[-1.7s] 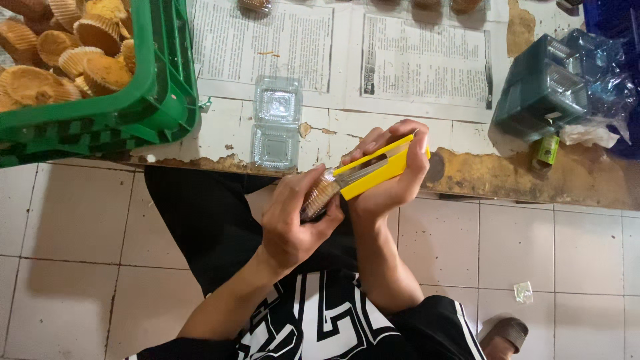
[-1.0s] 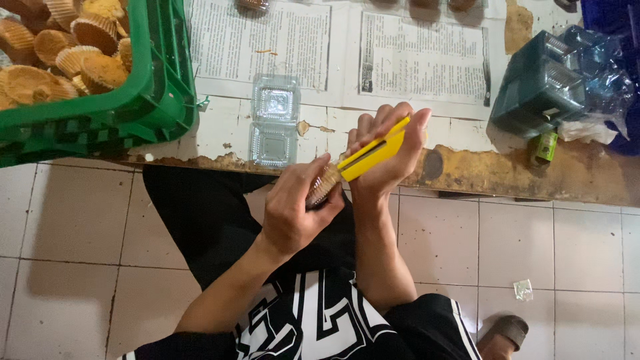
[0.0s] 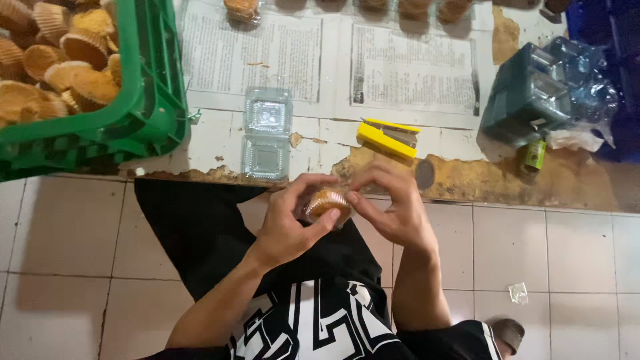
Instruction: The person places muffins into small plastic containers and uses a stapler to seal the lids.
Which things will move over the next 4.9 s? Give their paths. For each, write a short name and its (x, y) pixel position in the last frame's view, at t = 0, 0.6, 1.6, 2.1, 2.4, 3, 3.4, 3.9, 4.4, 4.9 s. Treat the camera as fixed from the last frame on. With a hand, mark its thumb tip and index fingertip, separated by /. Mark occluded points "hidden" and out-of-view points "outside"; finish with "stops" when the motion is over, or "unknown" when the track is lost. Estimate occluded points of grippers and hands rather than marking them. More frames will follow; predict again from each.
clear container with muffin: (326, 205) (346, 219) (349, 220) (351, 222) (356, 218) (351, 231) (352, 235) (350, 235) (354, 230) (353, 208)
left hand: (341, 214)/(338, 178) (360, 215)/(358, 211) (360, 222)/(365, 223) (362, 225)/(367, 226) (352, 214)/(352, 212) (344, 224)/(336, 221) (347, 236)/(335, 227) (345, 237)/(336, 233) (342, 224)/(342, 222) (341, 201)/(338, 201)
right hand: (343, 194)/(347, 192) (358, 215)/(364, 216) (356, 226)/(362, 227) (358, 232)/(364, 234) (353, 239)/(358, 204) (345, 242)/(348, 216) (347, 249)/(350, 219) (346, 249)/(352, 218) (349, 245)/(358, 218) (345, 225)/(361, 182)

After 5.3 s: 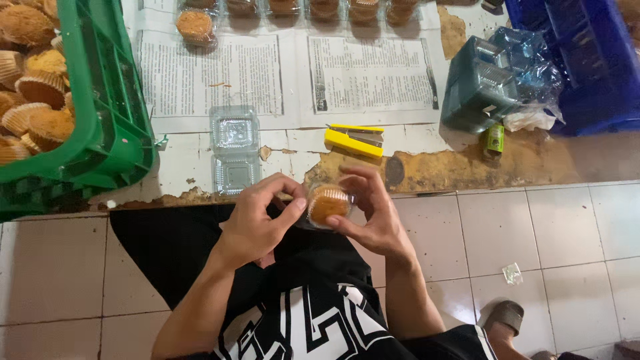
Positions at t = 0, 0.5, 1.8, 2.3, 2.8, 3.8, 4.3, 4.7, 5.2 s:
clear container with muffin: (328, 205) (319, 201) (215, 10) outside outside stops
left hand: (305, 198)/(304, 203) (311, 212)/(301, 180) (252, 161)/(242, 145) (260, 172)/(255, 160) (257, 182)/(244, 168) (243, 192)/(239, 191) (227, 188)/(225, 189) (224, 178)/(217, 184) (254, 197)/(251, 205)
right hand: (326, 222)/(343, 168) (317, 231)/(329, 167) (215, 21)/(236, 1) (189, 7)/outside outside (261, 197)/(251, 188) (255, 189)/(244, 169) (250, 181)/(242, 161) (280, 196)/(272, 185)

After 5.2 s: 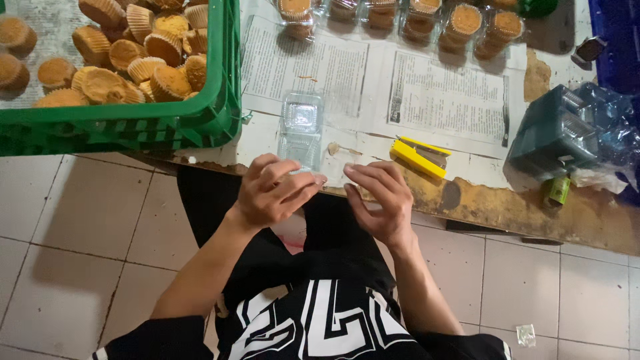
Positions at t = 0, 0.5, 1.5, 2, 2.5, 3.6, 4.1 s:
single clear clamshell container: (358, 150) (374, 140) hidden hidden (366, 144) (362, 162) (361, 168)
muffin in paper cup: hidden hidden hidden (163, 52) outside (371, 132) (369, 143)
left hand: (323, 178)/(317, 185) (343, 186)/(329, 187) (151, 86)/(149, 59) (172, 96)/(171, 71) (115, 24)/outside (370, 155)/(364, 117) (372, 137)/(364, 117)
right hand: (345, 183)/(344, 171) (364, 171)/(364, 165) unknown

